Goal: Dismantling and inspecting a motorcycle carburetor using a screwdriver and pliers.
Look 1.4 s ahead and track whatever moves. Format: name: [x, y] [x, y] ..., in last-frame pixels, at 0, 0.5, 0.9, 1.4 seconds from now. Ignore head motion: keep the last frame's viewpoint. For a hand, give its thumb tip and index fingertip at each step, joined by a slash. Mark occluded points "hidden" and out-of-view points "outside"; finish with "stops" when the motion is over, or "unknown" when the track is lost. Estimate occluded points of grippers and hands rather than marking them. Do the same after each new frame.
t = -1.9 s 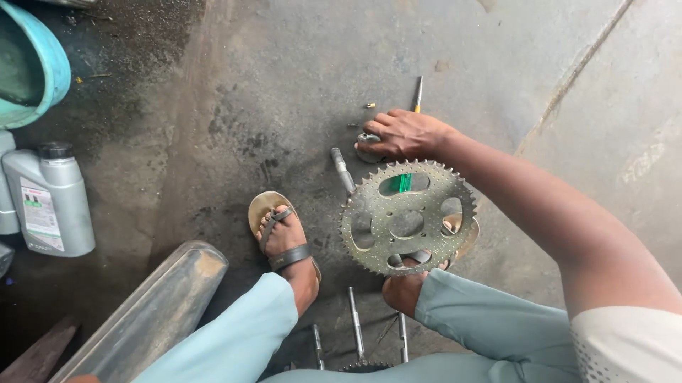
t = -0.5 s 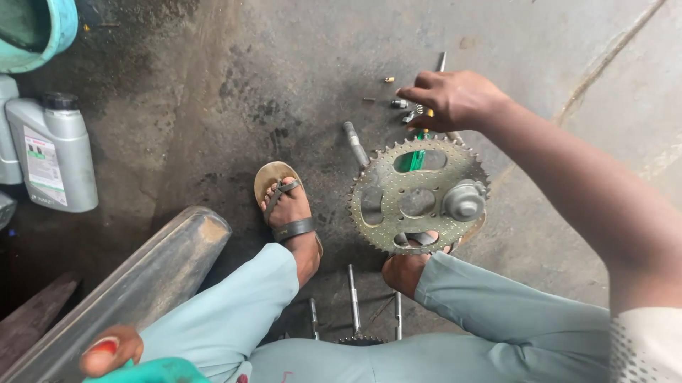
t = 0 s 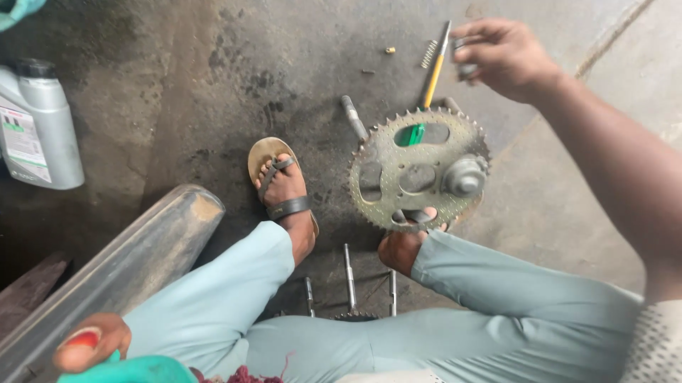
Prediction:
teal-handled pliers: hidden [159, 310] [193, 331] [175, 366]
round metal float bowl: [465, 178] [476, 201] [463, 200] [455, 188]
right hand: [464, 57]/[455, 42] [466, 181]/[495, 138] [446, 196]/[485, 159] [455, 187]/[465, 155]

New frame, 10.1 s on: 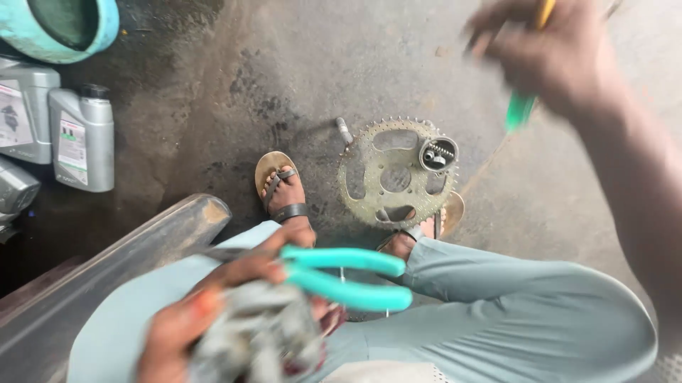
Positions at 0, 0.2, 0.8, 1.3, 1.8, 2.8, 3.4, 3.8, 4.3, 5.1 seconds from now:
grey metal carburetor body: [259, 335] [332, 331] [233, 271] [242, 221] [272, 248] [352, 165] [313, 141] [289, 162] [285, 164] [303, 165]
teal-handled pliers: [314, 271] outside [413, 227] [362, 216] [356, 261] stops
maroon thread rag: [328, 324] [327, 313] [288, 199] [297, 187] [316, 218] [498, 139] stops
green and yellow screwdriver: [541, 21] [476, 269] [394, 201] [376, 201] [403, 221] [647, 178] [446, 291] [421, 283] [420, 286] [414, 272]
left hand: [225, 301]/[290, 284] [290, 282]/[353, 275] [184, 249]/[235, 240] [183, 191]/[232, 180] [197, 238]/[274, 213] [237, 116]/[359, 173] [187, 127]/[339, 97] [200, 138]/[312, 130] [183, 147]/[309, 120] [216, 142]/[336, 122]
right hand: [482, 60]/[468, 59] [434, 281]/[405, 239] [376, 216]/[413, 186] [376, 212]/[398, 184] [395, 206]/[399, 187] [583, 177]/[589, 137] [463, 332]/[473, 288] [468, 326]/[473, 281] [457, 318]/[468, 280] [441, 302]/[432, 270]

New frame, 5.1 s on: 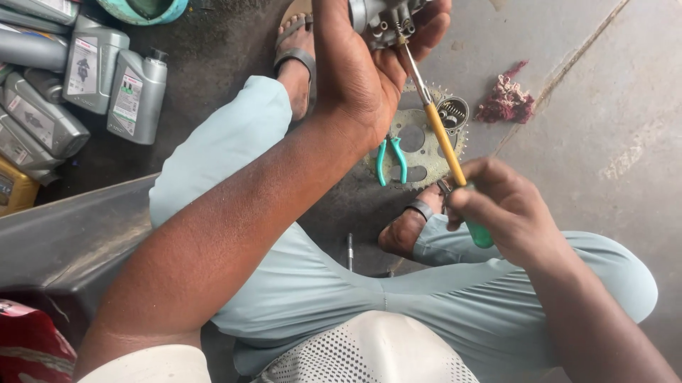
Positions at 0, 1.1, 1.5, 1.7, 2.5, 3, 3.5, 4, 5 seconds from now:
grey metal carburetor body: [384, 17] [419, 4] [411, 2] [394, 10] outside [418, 15] [419, 21] [438, 33] [469, 94]
green and yellow screwdriver: [448, 149] [467, 132] [472, 130] [513, 117] [459, 157] [457, 153] [453, 151] [448, 168] [514, 150]
left hand: outside outside outside outside outside outside/[451, 18] outside/[444, 29] outside/[454, 27] [448, 67]/[471, 81]
right hand: [464, 193]/[455, 176] [442, 127]/[445, 129] [457, 117]/[456, 119] [489, 114]/[486, 110] [473, 182]/[444, 161] [462, 177]/[445, 159] [459, 175]/[445, 158] [455, 173]/[437, 180] [466, 148]/[461, 155]

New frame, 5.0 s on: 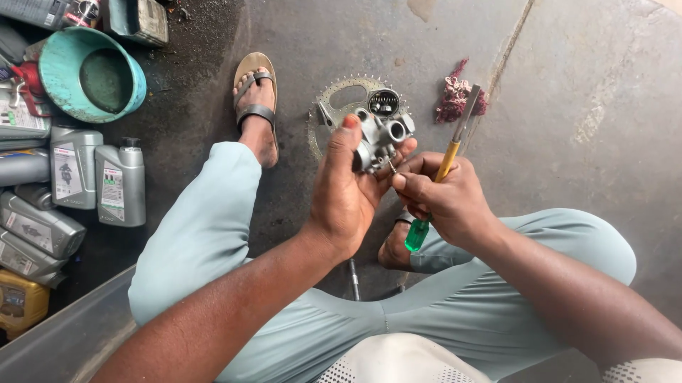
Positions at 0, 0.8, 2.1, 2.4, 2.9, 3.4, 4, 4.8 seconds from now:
grey metal carburetor body: [379, 138] [331, 108] [324, 109] [321, 109] [282, 63] [259, 57] [266, 63] [262, 67]
green and yellow screwdriver: [445, 168] [448, 157] [413, 151] [418, 142] [473, 72] [388, 128] [390, 127] [383, 129]
left hand: [347, 126]/[382, 123] [272, 99]/[361, 112] [254, 94]/[349, 97] [258, 95]/[351, 105] [260, 61]/[290, 53] [233, 44]/[258, 37] [256, 55]/[264, 43] [268, 59]/[252, 42]
right hand: [402, 178]/[402, 183] [403, 159]/[405, 159] [400, 154]/[408, 148] [409, 138]/[403, 120] [476, 146]/[443, 83] [433, 175]/[423, 134] [437, 168]/[429, 133] [427, 164]/[417, 138]

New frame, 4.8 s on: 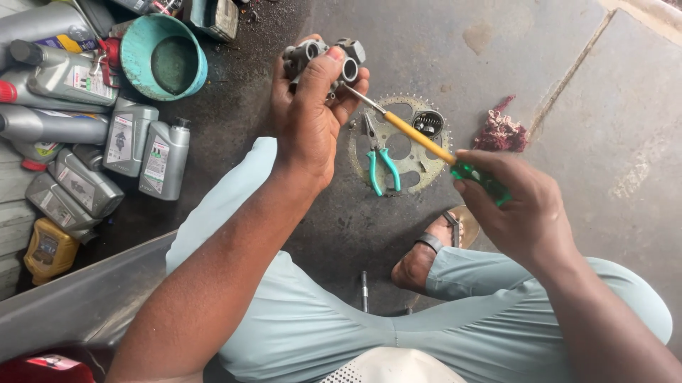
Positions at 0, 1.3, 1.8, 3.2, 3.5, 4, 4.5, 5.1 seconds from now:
grey metal carburetor body: [325, 67] [377, 97] [384, 105] [404, 126] [403, 129] [414, 144] stops
green and yellow screwdriver: [426, 144] [441, 199] [448, 209] [449, 226] [455, 214] [462, 171] [466, 174] [459, 176]
left hand: [334, 60]/[320, 42] [395, 96]/[383, 68] [404, 104]/[390, 76] [425, 127]/[414, 105] [419, 124]/[413, 112] [396, 118]/[415, 119] [407, 124]/[417, 125] [399, 118]/[417, 137]
right hand: [465, 185]/[458, 158] [438, 182]/[424, 197] [436, 175]/[418, 193] [426, 172]/[414, 190] [417, 179]/[434, 186] [434, 155]/[442, 149] [433, 157]/[438, 153] [429, 159]/[433, 156]

